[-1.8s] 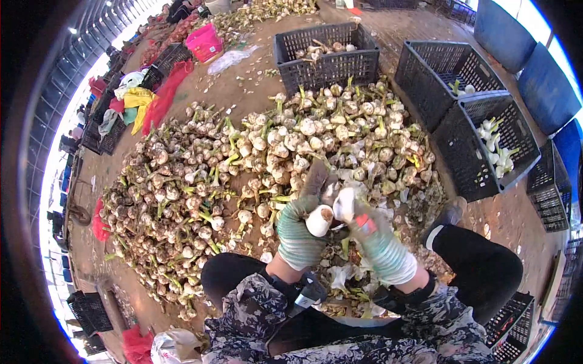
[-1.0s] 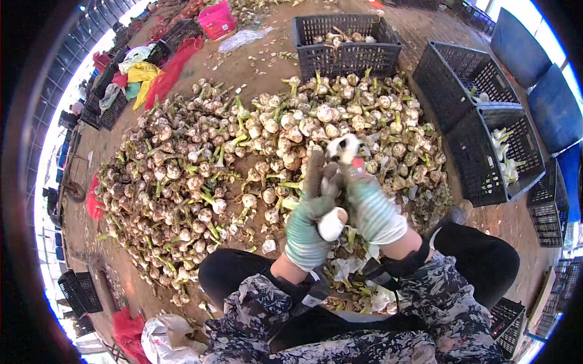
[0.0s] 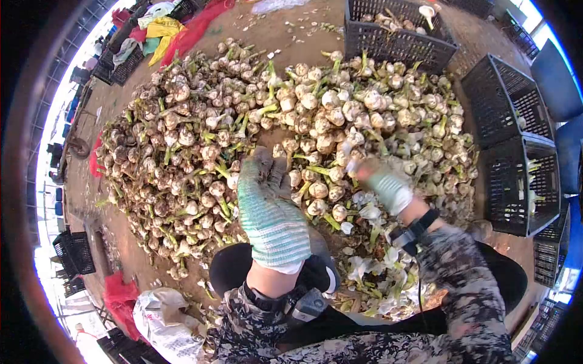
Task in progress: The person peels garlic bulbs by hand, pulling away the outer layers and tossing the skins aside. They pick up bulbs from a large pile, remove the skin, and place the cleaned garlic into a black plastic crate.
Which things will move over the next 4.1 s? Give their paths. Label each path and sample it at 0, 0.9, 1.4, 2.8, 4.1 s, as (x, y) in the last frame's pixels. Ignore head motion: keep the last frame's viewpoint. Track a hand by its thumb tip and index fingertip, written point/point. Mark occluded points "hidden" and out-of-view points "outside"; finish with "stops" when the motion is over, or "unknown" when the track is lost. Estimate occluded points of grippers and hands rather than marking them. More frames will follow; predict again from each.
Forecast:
garlic bulb with green stem: hidden (397, 207) (426, 222) (431, 231) (437, 227)
left hand: (244, 164)/(260, 153) (375, 200)/(389, 189) (430, 245)/(437, 210) (445, 259)/(435, 200) (436, 251)/(433, 203)
right hand: (358, 177)/(361, 171) (409, 228)/(416, 177) (443, 224)/(442, 200) (465, 198)/(459, 197) (457, 242)/(454, 230)

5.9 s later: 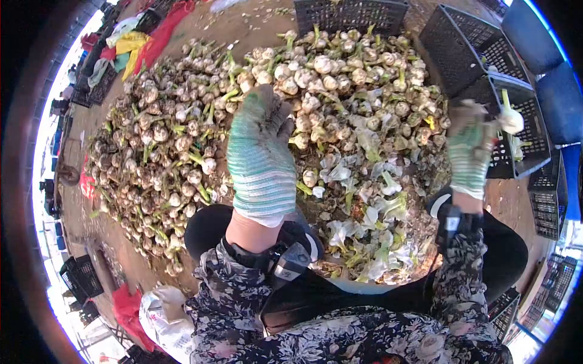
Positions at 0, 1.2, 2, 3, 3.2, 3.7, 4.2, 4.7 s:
garlic bulb with green stem: hidden (372, 146) (365, 144) (370, 163) (371, 164) (379, 164) (378, 172) (381, 151)
left hand: (252, 102)/(266, 92) (377, 166)/(362, 118) (350, 132)/(358, 137) (380, 188)/(371, 126) (380, 190)/(372, 129) (387, 194)/(380, 135) (384, 196)/(379, 139) (380, 176)/(373, 123)
right hand: (447, 132)/(444, 116) (397, 152)/(390, 134) (380, 160)/(388, 134) (385, 201)/(385, 192) (390, 174)/(387, 166) (407, 166)/(396, 151) (402, 175)/(400, 164) (399, 165)/(404, 143)

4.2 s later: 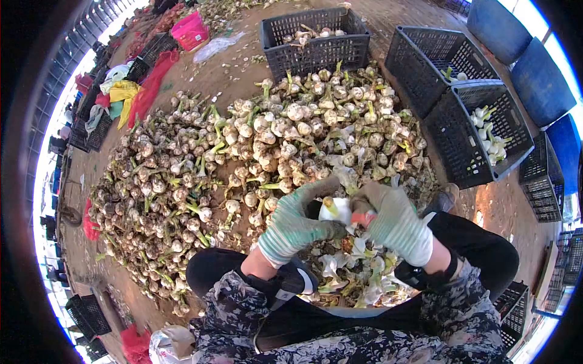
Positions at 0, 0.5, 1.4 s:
garlic bulb with green stem: (336, 211) (334, 193) (311, 192)
left hand: (340, 231)/(333, 182) (336, 215)/(326, 170) (302, 179)/(310, 159)
right hand: (359, 209)/(358, 200) (352, 202)/(357, 182) (351, 197)/(356, 179)

